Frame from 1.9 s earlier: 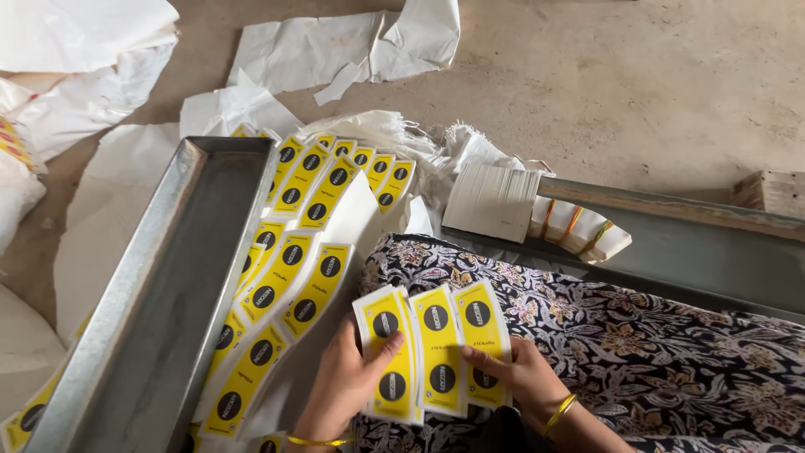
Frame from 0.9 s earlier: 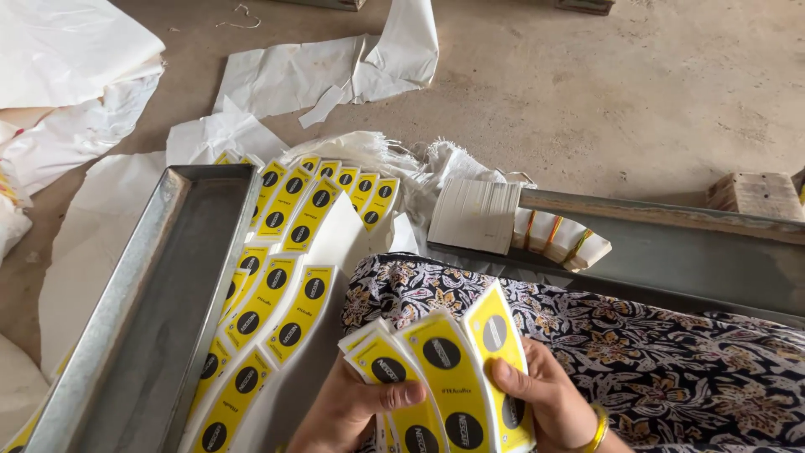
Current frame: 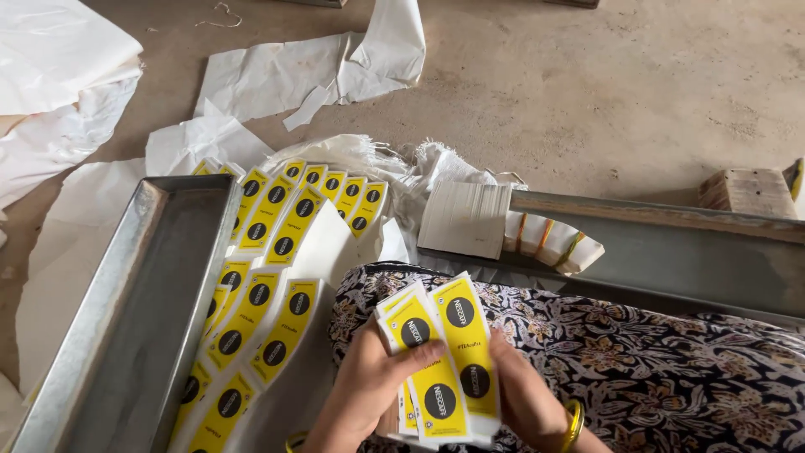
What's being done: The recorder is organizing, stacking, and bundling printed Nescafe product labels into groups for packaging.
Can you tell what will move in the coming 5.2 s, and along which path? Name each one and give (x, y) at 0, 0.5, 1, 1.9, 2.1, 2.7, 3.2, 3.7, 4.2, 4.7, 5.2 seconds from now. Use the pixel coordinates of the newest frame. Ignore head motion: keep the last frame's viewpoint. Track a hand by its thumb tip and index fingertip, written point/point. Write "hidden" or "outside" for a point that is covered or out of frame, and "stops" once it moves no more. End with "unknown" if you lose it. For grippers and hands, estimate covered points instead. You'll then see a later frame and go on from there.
stack of yellow Nescafe labels: (440, 362) (451, 361) (440, 364) (461, 384) (464, 377) (446, 378) (478, 365) (434, 357) (394, 354) (403, 352) (405, 344)
left hand: (438, 347)/(436, 325) (438, 341)/(423, 323) (414, 345)/(416, 330) (453, 365)/(448, 342) (449, 359)/(440, 339) (430, 366)/(422, 343) (477, 333)/(478, 332) (406, 359)/(385, 312) (285, 402)/(293, 342) (373, 391)/(347, 338) (383, 311)/(353, 285)
right hand: (490, 328)/(454, 327) (472, 345)/(462, 333) (465, 348)/(447, 347) (479, 354)/(468, 342) (480, 350)/(471, 337) (480, 345)/(454, 344) (503, 323)/(485, 327) (428, 407)/(433, 304) (406, 388)/(387, 307) (412, 382)/(392, 312) (420, 385)/(421, 287)

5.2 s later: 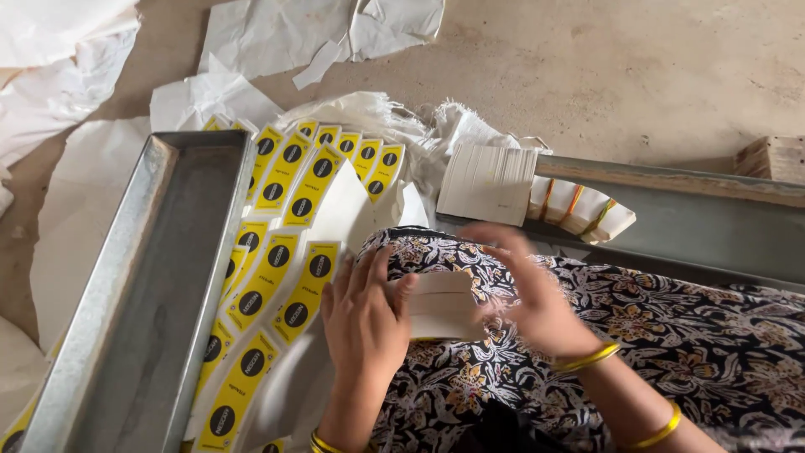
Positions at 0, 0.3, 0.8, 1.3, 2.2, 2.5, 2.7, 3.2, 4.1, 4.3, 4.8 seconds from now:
stack of yellow Nescafe labels: (434, 306) (441, 308) (408, 319) (392, 322) (401, 319) (398, 318) (398, 318) (405, 320) (400, 307) (401, 308) (405, 323)
left hand: (413, 272)/(381, 246) (414, 274)/(392, 239) (380, 350)/(386, 286) (345, 349)/(336, 333) (344, 342)/(339, 330) (354, 334)/(346, 324) (354, 337)/(348, 324) (335, 341)/(318, 312) (378, 350)/(367, 353) (380, 353)/(356, 333) (366, 349)/(366, 286)
right hand: (452, 344)/(453, 247) (510, 262)/(450, 228) (404, 364)/(406, 267) (408, 367)/(397, 276) (403, 360)/(391, 272) (403, 362)/(396, 273) (400, 362)/(393, 273) (401, 360)/(395, 274) (397, 325)/(392, 256) (407, 359)/(395, 267) (430, 349)/(412, 278)

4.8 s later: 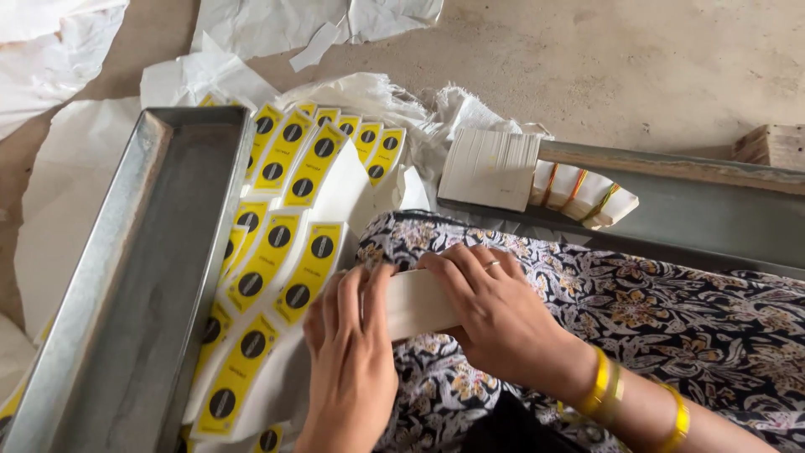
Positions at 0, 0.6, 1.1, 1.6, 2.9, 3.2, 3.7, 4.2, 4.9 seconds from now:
stack of yellow Nescafe labels: (419, 303) (413, 299) (397, 297) (458, 280) (407, 293) (409, 293) (415, 301) (442, 293) (403, 290)
left hand: (379, 329)/(380, 266) (356, 346)/(353, 296) (473, 314)/(390, 234) (436, 320)/(441, 240) (322, 305)/(310, 260) (320, 336)/(343, 271) (408, 316)/(400, 251) (385, 314)/(405, 245) (381, 310)/(383, 244)
right hand: (443, 330)/(426, 259) (411, 335)/(409, 245) (413, 336)/(413, 261) (572, 227)/(500, 203) (409, 330)/(425, 250) (408, 330)/(421, 249) (417, 341)/(418, 256) (523, 285)/(478, 244) (402, 319)/(421, 245)

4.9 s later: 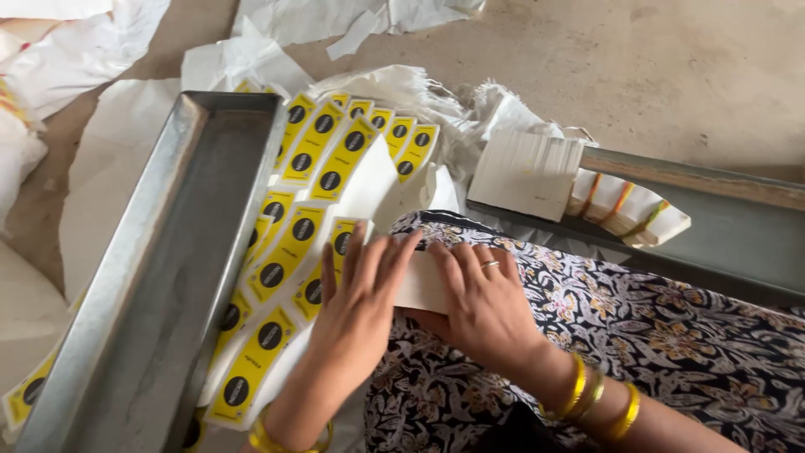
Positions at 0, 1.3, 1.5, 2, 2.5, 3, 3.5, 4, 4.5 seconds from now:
stack of yellow Nescafe labels: (419, 282) (432, 277) (451, 273) (468, 279) (439, 280) (411, 285) (416, 277) (416, 281) (419, 282)
left hand: (395, 301)/(400, 233) (425, 311)/(417, 228) (432, 288)/(438, 217) (428, 297)/(450, 230) (415, 297)/(422, 243) (369, 284)/(393, 240) (321, 301)/(355, 233) (415, 312)/(368, 236) (388, 311)/(403, 241)
right hand: (415, 312)/(440, 236) (436, 314)/(437, 235) (477, 297)/(477, 215) (549, 242)/(487, 202) (419, 327)/(442, 211) (426, 319)/(431, 241) (413, 308)/(435, 235) (424, 314)/(433, 240) (446, 321)/(444, 262)

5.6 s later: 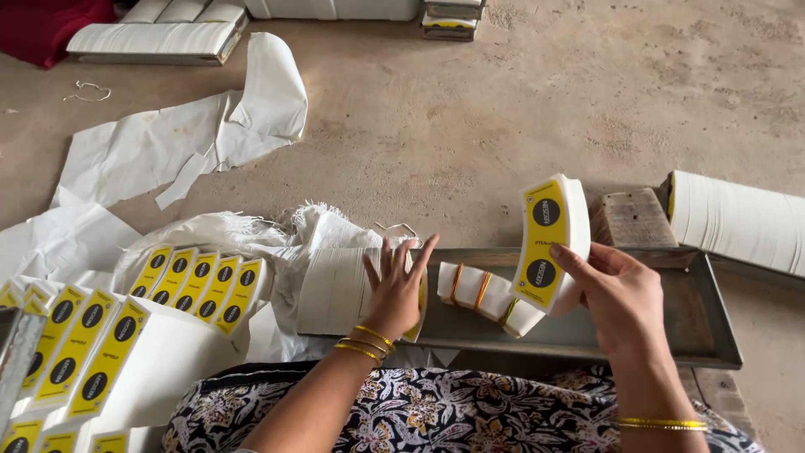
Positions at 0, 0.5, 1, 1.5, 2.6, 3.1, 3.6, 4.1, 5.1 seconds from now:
stack of yellow Nescafe labels: (553, 245) (528, 246) (513, 252) (509, 251) (418, 288) (440, 288) (418, 283) (415, 275) (407, 265)
rubber-banded bundle of white labels: (488, 296) (488, 296) (488, 296) (488, 296) (507, 288) (530, 284) (526, 276) stops
left hand: (410, 294)/(441, 237) (395, 282)/(407, 271) (415, 289)/(410, 296) (417, 272)/(407, 261) (400, 286)/(397, 263) (389, 285)/(385, 250) (386, 265)/(388, 260) (412, 306)/(391, 249) (400, 295)/(421, 256)
right hand: (557, 252)/(569, 247) (533, 253)/(549, 246) (513, 257)/(537, 248) (509, 259)/(533, 250) (401, 307)/(453, 293) (423, 308)/(477, 295) (407, 293)/(446, 269) (426, 292)/(436, 250) (428, 279)/(426, 241)

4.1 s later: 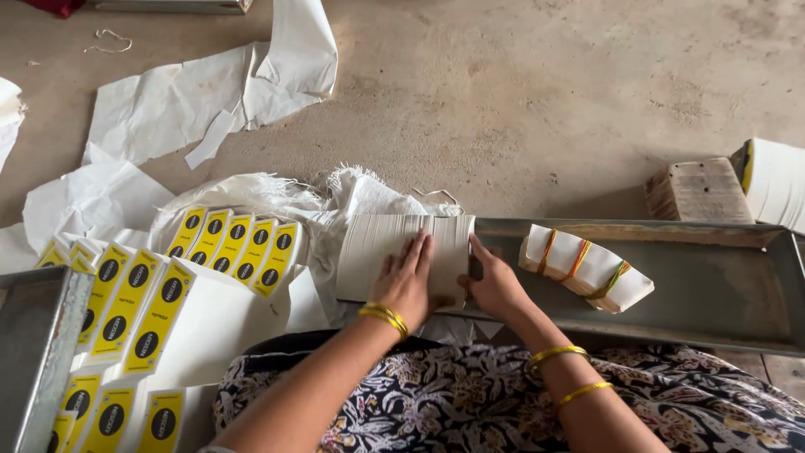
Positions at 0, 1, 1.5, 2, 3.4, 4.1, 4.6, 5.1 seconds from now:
left hand: (447, 296)/(425, 234) (434, 284)/(460, 243) (466, 248)/(447, 195) (428, 289)/(473, 261) (409, 283)/(400, 223) (398, 277)/(401, 212) (410, 277)/(417, 210) (402, 301)/(438, 290)
right hand: (461, 279)/(472, 234) (464, 266)/(462, 224) (465, 269)/(461, 220) (456, 281)/(463, 222) (460, 284)/(463, 238) (453, 278)/(463, 220) (456, 284)/(462, 222) (458, 292)/(464, 235)

